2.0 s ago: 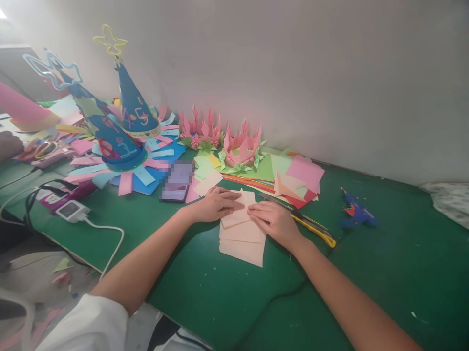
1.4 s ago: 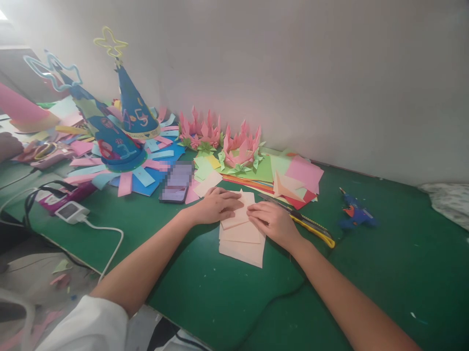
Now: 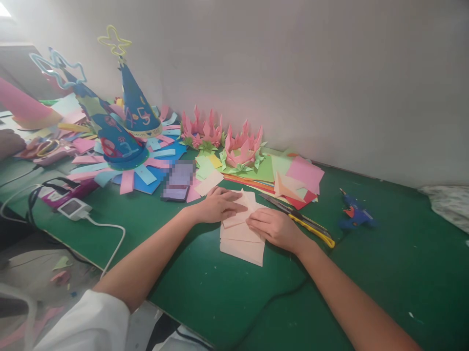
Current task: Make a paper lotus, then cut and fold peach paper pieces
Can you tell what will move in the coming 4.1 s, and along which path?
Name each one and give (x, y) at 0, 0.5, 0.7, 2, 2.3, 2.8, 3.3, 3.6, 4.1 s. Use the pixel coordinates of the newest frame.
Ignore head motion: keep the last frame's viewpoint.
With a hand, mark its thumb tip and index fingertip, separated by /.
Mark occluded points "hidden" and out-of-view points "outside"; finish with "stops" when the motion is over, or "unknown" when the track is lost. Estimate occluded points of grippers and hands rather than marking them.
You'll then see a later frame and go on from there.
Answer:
yellow utility knife: (308, 225) (308, 225) (308, 225) (293, 213) (276, 210) (283, 215) (280, 213) (280, 214) (282, 217)
left hand: (237, 211)/(246, 211) (235, 211)/(246, 211) (235, 210)/(246, 211) (241, 225)/(248, 201) (239, 226)/(245, 197) (237, 211)/(248, 207) stops
right hand: (252, 227)/(244, 226) (242, 231)/(236, 230) (236, 235)/(229, 233) (290, 215)/(288, 207) (282, 214)/(275, 206) (279, 218)/(264, 213) (279, 215)/(262, 214) (280, 216)/(262, 216) (283, 219)/(265, 217)

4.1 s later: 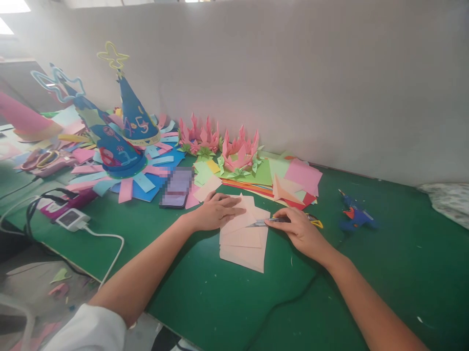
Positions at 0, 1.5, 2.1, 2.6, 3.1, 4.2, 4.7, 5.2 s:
yellow utility knife: (281, 221) (273, 227) (268, 226) (261, 228) (258, 230) (305, 224) stops
peach paper piece: (239, 215) (238, 215) (238, 215) (237, 213) (238, 214) (242, 212) (247, 210) (243, 195)
left hand: (234, 215)/(246, 213) (234, 216)/(246, 212) (234, 216)/(246, 211) (234, 216)/(247, 212) (234, 216)/(245, 211) (230, 215)/(249, 210) (241, 217)/(244, 211) (228, 197)/(224, 193)
right hand: (282, 222)/(264, 222) (275, 229)/(257, 229) (268, 228)/(251, 226) (265, 232)/(249, 230) (262, 234)/(245, 231) (260, 218)/(253, 201) (253, 218)/(254, 213) (277, 200)/(272, 196)

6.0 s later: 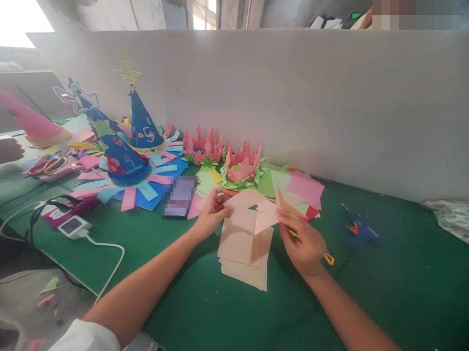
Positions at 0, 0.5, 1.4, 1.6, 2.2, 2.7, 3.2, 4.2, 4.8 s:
peach paper piece: (242, 202) (214, 195) (210, 199) stops
peach paper piece: (267, 215) (289, 201) stops
peach paper sheet: (240, 243) (240, 243) (240, 237) (241, 232) (247, 230) (254, 240) (248, 232) (244, 211) (254, 215)
left hand: (234, 208)/(231, 196) (210, 201)/(211, 206) (245, 243)/(245, 211) (246, 243)/(244, 207) (240, 213)/(235, 200) (246, 216)/(239, 227) (245, 216)/(239, 226) (240, 214)/(236, 196) (254, 230)/(251, 221)
right hand: (282, 224)/(276, 219) (290, 209)/(288, 200) (250, 241)/(245, 225) (250, 240)/(243, 228) (269, 224)/(270, 202) (266, 222)/(269, 206) (255, 240)/(243, 237) (263, 232)/(257, 211) (255, 231)/(259, 233)

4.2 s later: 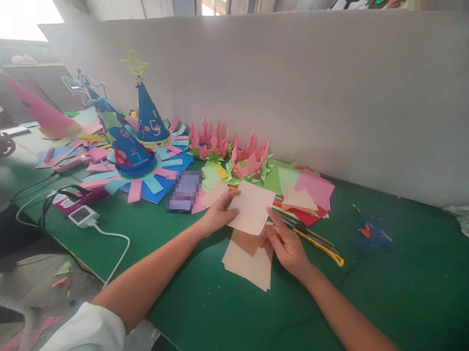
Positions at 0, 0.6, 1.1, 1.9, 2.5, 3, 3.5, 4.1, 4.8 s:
peach paper sheet: (251, 208) (260, 213) (259, 209) (259, 213) (259, 213) (259, 213) (259, 212) (252, 213) (252, 212)
left hand: (245, 211)/(242, 193) (259, 228)/(257, 218) (256, 216)/(242, 194) (257, 217)/(245, 205) (257, 216)/(245, 213) (255, 215)/(245, 215) (255, 214)/(244, 216) (250, 207)/(235, 206) (249, 210)/(238, 206)
right hand: (269, 230)/(263, 208) (260, 229)/(263, 231) (261, 229)/(254, 219) (255, 232)/(250, 230) (255, 229)/(249, 225) (254, 229)/(250, 229) (253, 229)/(248, 228) (251, 231)/(256, 244) (251, 231)/(259, 245)

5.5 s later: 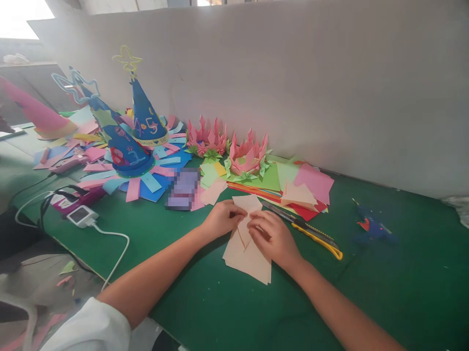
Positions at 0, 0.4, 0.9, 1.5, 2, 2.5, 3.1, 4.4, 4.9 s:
left hand: (240, 216)/(247, 216) (239, 217)/(246, 216) (247, 222)/(251, 230) (246, 241)/(256, 232) (248, 251)/(258, 231) (247, 242)/(253, 231) (244, 244)/(258, 226) (242, 243)/(249, 231) (253, 246)/(247, 219)
right hand: (253, 228)/(250, 230) (251, 230)/(244, 231) (251, 231)/(246, 233) (246, 241)/(254, 245) (251, 232)/(255, 236) (249, 235)/(255, 239) (246, 247)/(254, 250) (266, 205)/(267, 211) (254, 207)/(250, 193)

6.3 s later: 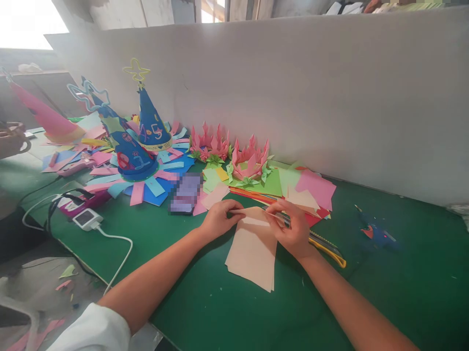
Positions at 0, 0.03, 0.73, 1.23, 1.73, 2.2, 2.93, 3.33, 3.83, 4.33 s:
peach paper sheet: (254, 217) (254, 217) (251, 233) (259, 248) (253, 244) (252, 249) (250, 247) (247, 239) (248, 237) (250, 232)
left hand: (241, 214)/(241, 214) (239, 213)/(241, 213) (241, 207)/(233, 199) (247, 211)/(239, 202) (232, 205)/(235, 204) (244, 224)/(248, 229) (242, 228)/(248, 232) (246, 233)/(249, 235) (249, 231)/(256, 239) (250, 227)/(253, 234)
right hand: (269, 214)/(270, 200) (270, 215)/(267, 204) (246, 258)/(241, 246) (252, 225)/(252, 230) (257, 227)/(252, 227) (252, 251)/(250, 233) (262, 268)/(254, 248) (262, 255)/(254, 246) (269, 245)/(253, 238) (260, 249)/(257, 253)

